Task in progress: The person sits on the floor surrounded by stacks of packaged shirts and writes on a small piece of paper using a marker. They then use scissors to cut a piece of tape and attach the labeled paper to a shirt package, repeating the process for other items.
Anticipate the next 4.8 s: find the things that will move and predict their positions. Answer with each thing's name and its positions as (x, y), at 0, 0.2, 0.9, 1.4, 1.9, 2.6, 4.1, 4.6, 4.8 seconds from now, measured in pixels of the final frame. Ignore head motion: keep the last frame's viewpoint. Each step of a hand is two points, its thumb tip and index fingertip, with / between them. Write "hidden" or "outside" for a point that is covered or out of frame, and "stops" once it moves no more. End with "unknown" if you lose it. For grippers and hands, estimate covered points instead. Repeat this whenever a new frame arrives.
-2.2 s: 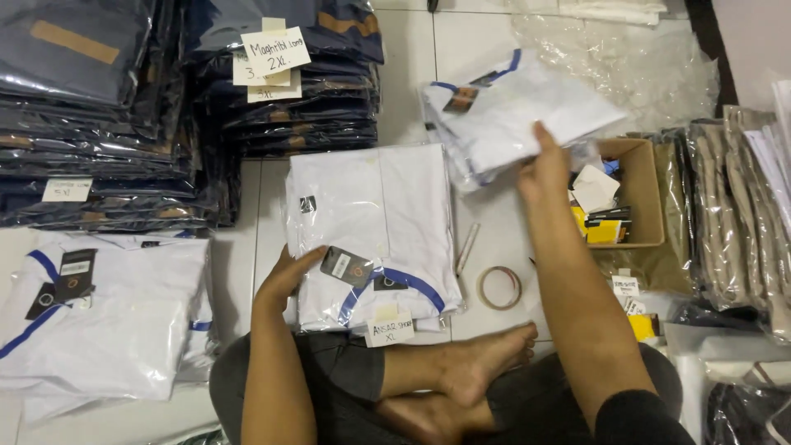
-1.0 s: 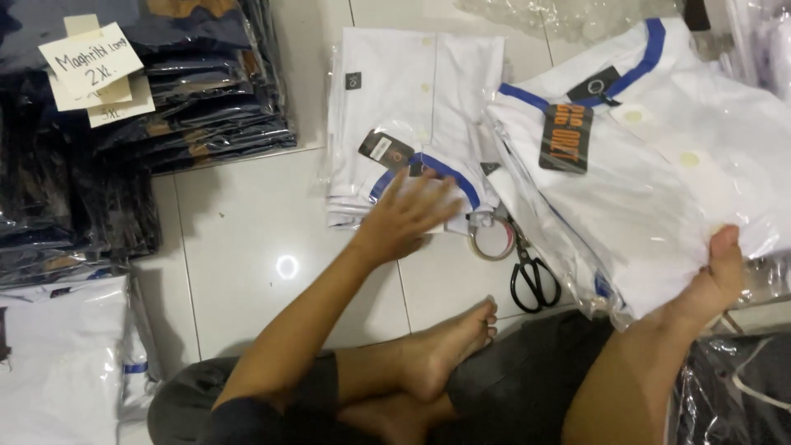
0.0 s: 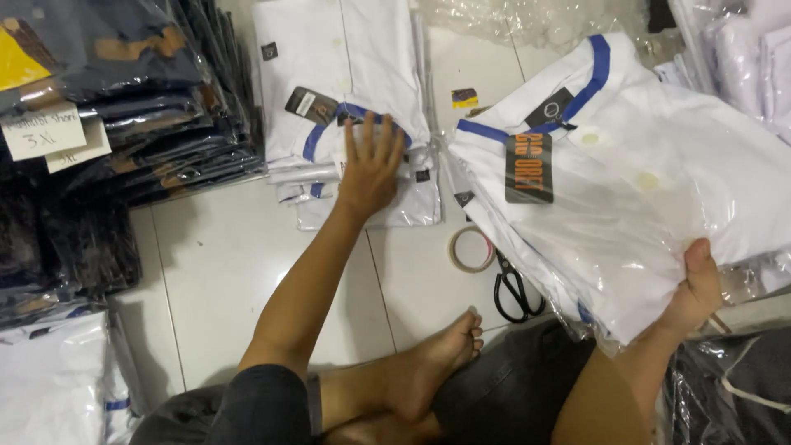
stack of packaged white shirts with XL label: (346, 99) (347, 96) (309, 100) (309, 100) (309, 100) (308, 101) (332, 77) (289, 111) (289, 111)
packaged white shirts with orange tag: (618, 185) (614, 188) (484, 202) (268, 263) (258, 277) stops
left hand: (386, 169)/(399, 128) (394, 155)/(422, 130) (264, 230)/(308, 254) (179, 311)/(167, 311) (337, 280)/(327, 252) (403, 248)/(401, 221) (393, 253)/(367, 222) (383, 260)/(364, 233) (316, 289)/(319, 287)
right hand: (698, 246)/(669, 202) (695, 243)/(673, 233) (550, 262)/(538, 254) (324, 273)/(335, 254) (416, 185)/(420, 181) (395, 121)/(403, 135) (397, 140)/(398, 141) (392, 246)/(395, 240) (355, 261)/(366, 259)

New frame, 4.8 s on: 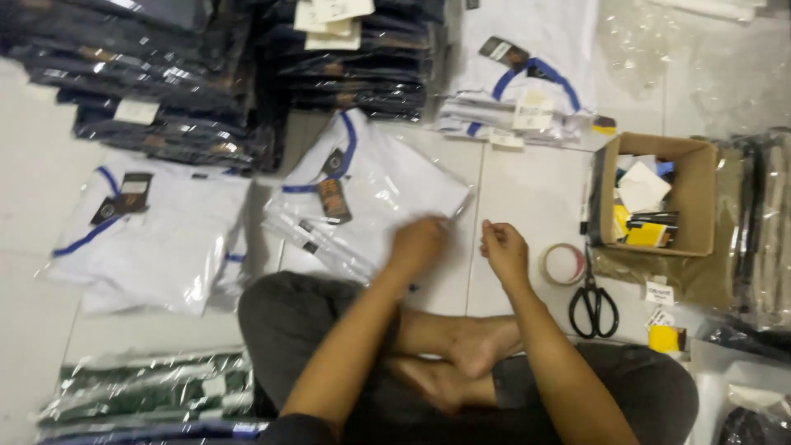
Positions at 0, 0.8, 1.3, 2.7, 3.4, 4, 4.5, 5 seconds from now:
packaged white shirts with orange tag: (368, 198) (487, 234) (580, 287) (479, 230) (476, 191) (443, 219) (406, 199) (432, 209)
packaged white shirt with blue trim: hidden (393, 224) (425, 221) (388, 251) (408, 255) hidden hidden hidden
left hand: (445, 229)/(442, 231) (322, 202)/(296, 190) (359, 230)/(362, 221) (353, 215)/(343, 200) (340, 194)/(339, 196) (366, 211)/(359, 207) (342, 197)/(324, 206) (382, 200)/(361, 192)
right hand: (485, 224)/(488, 229) (534, 258)/(561, 261) (650, 333)/(654, 329) (531, 256)/(557, 262) (527, 235)/(551, 214) (483, 255)/(500, 258) (465, 249)/(490, 256) (502, 244)/(515, 238)

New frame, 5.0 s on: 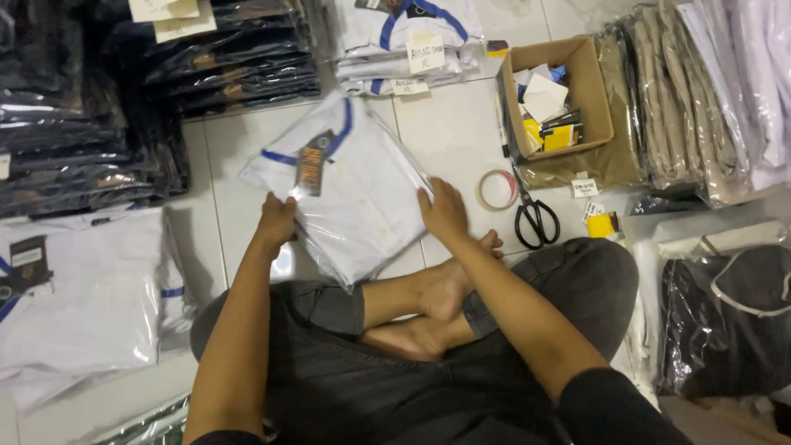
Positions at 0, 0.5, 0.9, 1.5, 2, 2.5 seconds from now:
packaged white shirts with orange tag: (344, 185) (362, 185) (360, 176) (352, 180) (300, 189) (307, 187)
small white piece of paper: (544, 98) (544, 98) (552, 109) (534, 144) (434, 221) (431, 212)
left hand: (291, 196)/(272, 198) (303, 182)/(296, 193) (380, 229)/(357, 184) (419, 249)/(428, 224) (384, 250)/(385, 227) (426, 255)/(427, 215)
right hand: (419, 192)/(429, 183) (418, 218)/(428, 213) (552, 121)/(569, 98) (564, 144)/(541, 125) (450, 216)/(444, 197) (444, 213)/(442, 201)

